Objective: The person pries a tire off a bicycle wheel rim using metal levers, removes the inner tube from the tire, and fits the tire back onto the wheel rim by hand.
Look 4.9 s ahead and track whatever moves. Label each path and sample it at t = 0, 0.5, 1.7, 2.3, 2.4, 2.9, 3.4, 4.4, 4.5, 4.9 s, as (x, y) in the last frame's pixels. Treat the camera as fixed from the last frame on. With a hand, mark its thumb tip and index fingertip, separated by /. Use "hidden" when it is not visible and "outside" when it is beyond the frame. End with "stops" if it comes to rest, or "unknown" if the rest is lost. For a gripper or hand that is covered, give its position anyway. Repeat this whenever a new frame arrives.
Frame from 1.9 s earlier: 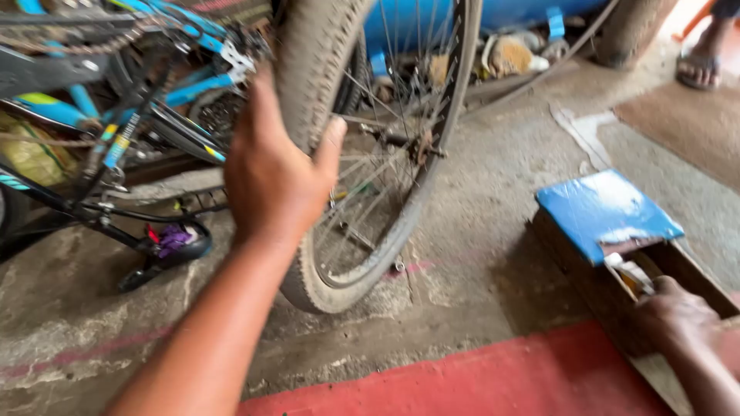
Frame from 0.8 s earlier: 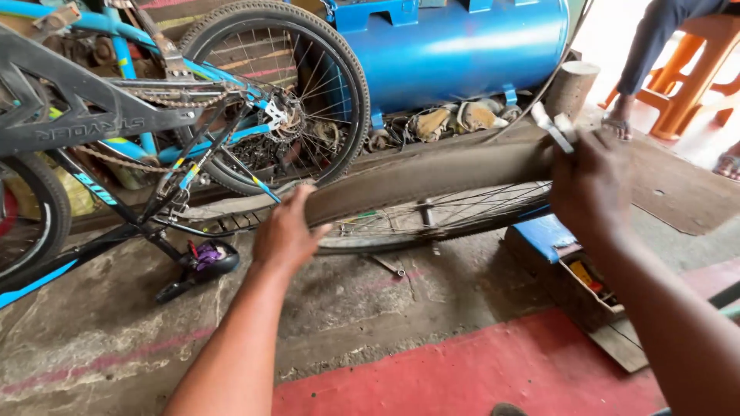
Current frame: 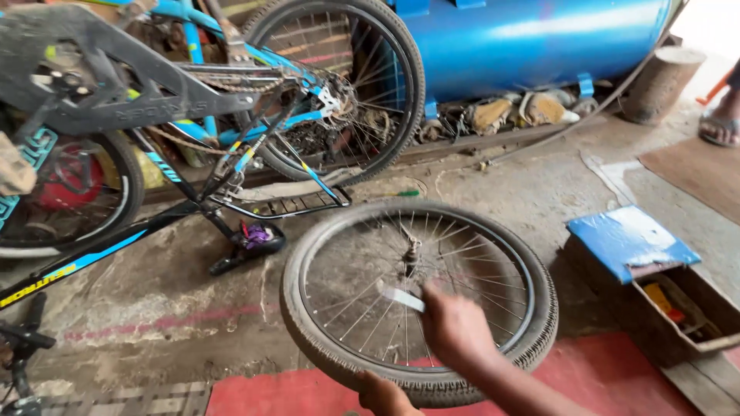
bicycle wheel with knobby tire: (416, 295) outside outside outside outside outside outside outside outside (426, 325)
metal tire lever: (405, 298) (464, 180) (480, 198) (554, 286) (579, 306) (501, 243) (498, 274) (477, 262) (484, 317) (498, 361)
metal tire lever: hidden hidden hidden hidden hidden (516, 241) (504, 251) (489, 265) (495, 319) (491, 335)
left hand: (343, 310)/(353, 306) (296, 290)/(307, 278) outside outside outside outside (350, 367)/(353, 350) (399, 357)/(392, 356) (413, 359)/(405, 357) (358, 377)/(329, 397)
right hand: (416, 308)/(423, 302) (453, 207)/(444, 216) (468, 212)/(460, 227) (558, 321)/(562, 311) (572, 333)/(573, 325) (514, 268)/(523, 263) (494, 299)/(487, 291) (470, 270)/(482, 298) (474, 316)/(477, 331) (498, 371)/(496, 375)

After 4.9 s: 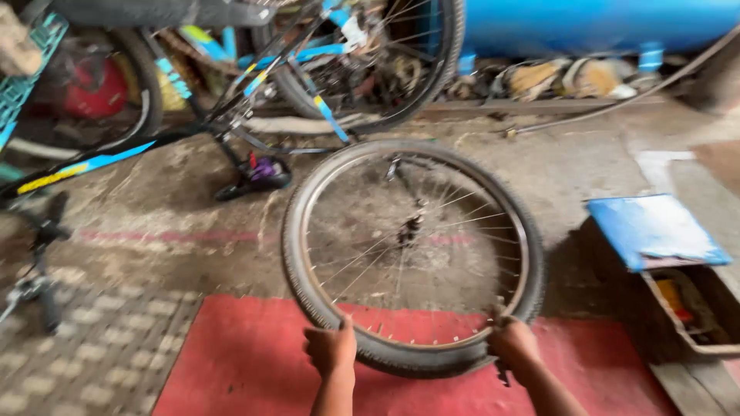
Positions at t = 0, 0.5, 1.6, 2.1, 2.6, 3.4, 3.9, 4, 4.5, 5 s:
bicycle wheel with knobby tire: (412, 254) (420, 258) hidden (355, 305) (398, 275) (366, 263) (372, 260) (379, 256) (386, 244) (386, 239)
metal tire lever: (498, 324) (480, 319) (403, 287) (384, 271) hidden hidden hidden hidden hidden (365, 311)
metal tire lever: (496, 295) (487, 313) (417, 286) (412, 287) (407, 278) (410, 341) (400, 341) (397, 341) (383, 301) (371, 265)
left hand: (350, 310)/(320, 324) (340, 321)/(318, 324) (393, 283)/(412, 285) (381, 275)/(392, 267) (368, 290)/(352, 301) (372, 319)/(371, 319) (371, 317)/(372, 319) (373, 319)/(378, 325) (375, 318)/(375, 316) (363, 321)/(366, 321)
right hand: (496, 333)/(493, 336) (477, 302)/(473, 301) (411, 281)/(405, 281) (403, 298)/(413, 288) (413, 298)/(421, 307) (417, 350)/(422, 347) (411, 363)/(416, 343) (400, 376)/(407, 355) (401, 316)/(406, 321) (367, 313)/(374, 316)

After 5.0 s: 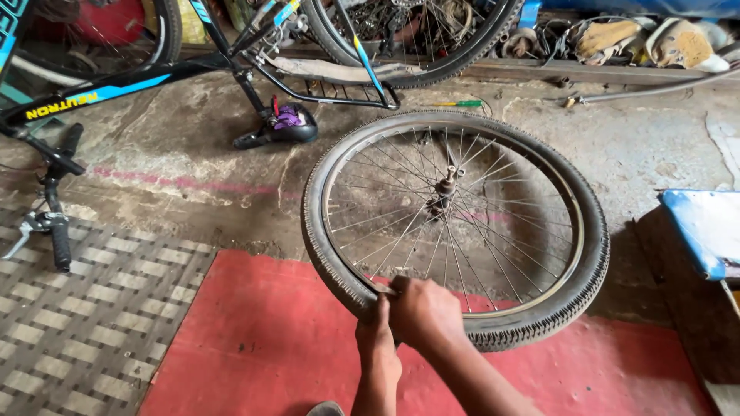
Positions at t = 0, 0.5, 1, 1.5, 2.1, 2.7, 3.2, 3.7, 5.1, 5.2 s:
bicycle wheel with knobby tire: (454, 223) (461, 218) (461, 215) (458, 220) (448, 215) (370, 151) (227, 216) (78, 347) (105, 382) (110, 389)
metal tire lever: (387, 291) (401, 267) (422, 265) (425, 277) (384, 236) hidden hidden outside (9, 361) (29, 372)
metal tire lever: (395, 241) (385, 200) (406, 206) (437, 241) (477, 287) (621, 70) outside (161, 54) (114, 122) (112, 125)
left hand: (381, 298)/(382, 298) (397, 290)/(389, 293) (411, 280)/(400, 285) (413, 290)/(386, 304) (386, 275)/(370, 271) (323, 62)/(273, 57) (64, 137)/outside outside (14, 221)/outside (27, 217)/outside
right hand: (391, 294)/(396, 297) (384, 204)/(388, 209) (407, 205)/(412, 205) (416, 231)/(421, 209) (465, 259)/(458, 260) (592, 89)/(589, 53) outside (138, 87)/(122, 51) (172, 100)/(219, 108) (101, 65)/(182, 63)

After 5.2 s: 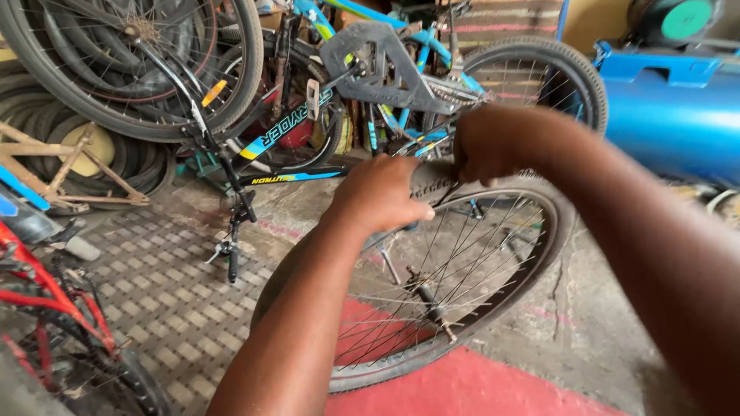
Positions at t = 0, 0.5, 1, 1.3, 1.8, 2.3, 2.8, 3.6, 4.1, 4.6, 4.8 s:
bicycle wheel with knobby tire: (416, 283) (429, 272) (419, 270) (425, 273) (421, 274) (424, 268) (416, 261) (411, 258) (410, 261) (421, 252) (418, 252)
metal tire lever: (391, 268) (384, 261) (370, 262) (377, 267) (388, 261) (381, 250) (372, 251) (345, 250) (321, 263) (331, 251) (336, 249)
metal tire lever: (449, 192) (470, 191) (501, 180) (465, 194) (435, 196) (430, 198) (422, 217) (382, 234) (382, 216) (395, 209) (399, 206)
left hand: (426, 213)/(412, 173) (421, 213)/(407, 164) (406, 211)/(388, 159) (403, 227)/(392, 180) (415, 218)/(413, 172) (410, 210)/(403, 168) (400, 209)/(378, 175) (384, 202)/(351, 171) (342, 188)/(322, 165) (362, 201)/(331, 162) (370, 191)/(346, 167)
right hand: (462, 176)/(477, 178) (476, 196)/(471, 182) (501, 177)/(501, 179) (476, 189)/(482, 182) (460, 174)/(463, 171) (442, 209)/(444, 206) (431, 230)/(430, 218) (373, 252)/(371, 259) (400, 220)/(406, 218) (419, 223)/(420, 219) (417, 213)/(421, 209)

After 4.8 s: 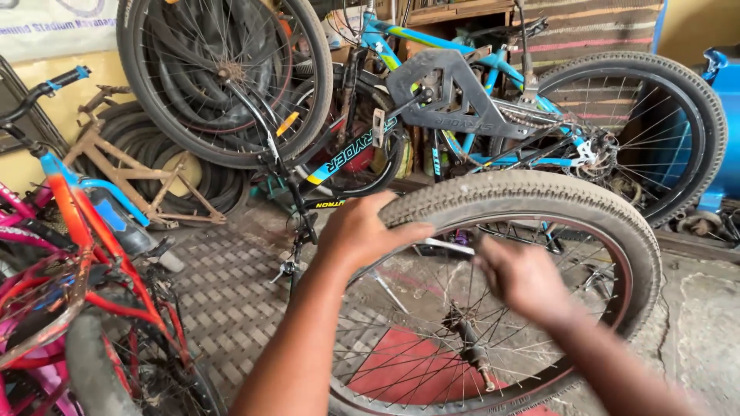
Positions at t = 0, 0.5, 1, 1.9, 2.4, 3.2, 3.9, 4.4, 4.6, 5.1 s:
bicycle wheel with knobby tire: (480, 303) (485, 303) (480, 307) (466, 307) (470, 318) (467, 307) (465, 305) (463, 312) (458, 315) (455, 309)
metal tire lever: (391, 294) (405, 289) (407, 286) (390, 294) (401, 308) (407, 302) (413, 301) (411, 304) (404, 311) (397, 303)
metal tire lever: (457, 248) (460, 259) (457, 262) (516, 221) (504, 223) (499, 232) (517, 231) (490, 217) (483, 225) (490, 234)
left hand: (428, 235)/(402, 208) (458, 232)/(425, 208) (460, 222)/(431, 193) (427, 234)/(399, 198) (467, 249)/(451, 203) (463, 243)/(444, 205) (463, 238)/(448, 206) (464, 240)/(446, 203) (464, 248)/(445, 200) (446, 244)/(427, 206)
right hand: (477, 257)/(480, 252) (473, 277)/(463, 274) (463, 284)/(459, 286) (532, 233)/(518, 220) (528, 218)/(532, 228) (510, 237)/(516, 246) (536, 238)/(519, 225) (510, 206)/(517, 206) (500, 211)/(521, 205) (486, 242)/(489, 225)

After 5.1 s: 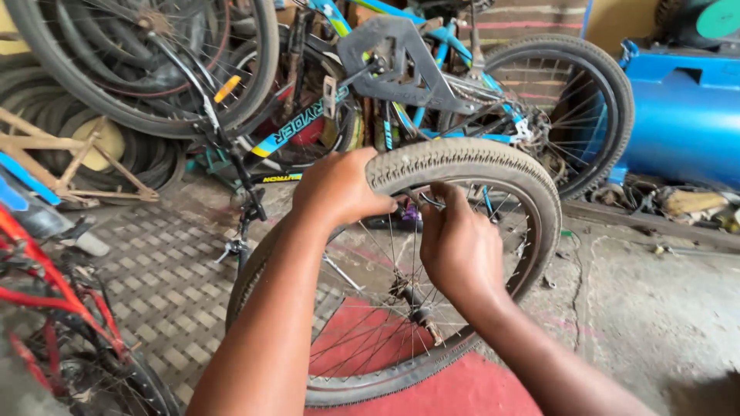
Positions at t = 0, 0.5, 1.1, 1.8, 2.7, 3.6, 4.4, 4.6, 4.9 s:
bicycle wheel with knobby tire: (399, 277) (403, 274) (414, 269) (419, 269) (431, 268) (428, 283) (415, 292) stops
metal tire lever: (342, 274) (324, 278) (335, 273) (332, 265) (348, 262) (332, 275) hidden hidden hidden
metal tire lever: (432, 202) (396, 218) (399, 224) (411, 217) (418, 223) (511, 203) (478, 198) (468, 201) (468, 196)
left hand: (391, 213)/(373, 175) (377, 223)/(358, 168) (398, 183)/(370, 164) (396, 179)/(372, 158) (417, 176)/(392, 155) (387, 192)/(362, 163) (447, 217)/(433, 183) (440, 216)/(432, 176) (440, 214)/(427, 177)
right hand: (429, 210)/(432, 193) (399, 231)/(397, 230) (391, 237)/(380, 240) (422, 232)/(419, 233) (422, 246)/(417, 254) (519, 218)/(511, 206) (516, 179)/(515, 181) (502, 184)/(499, 179) (490, 176)/(500, 173)

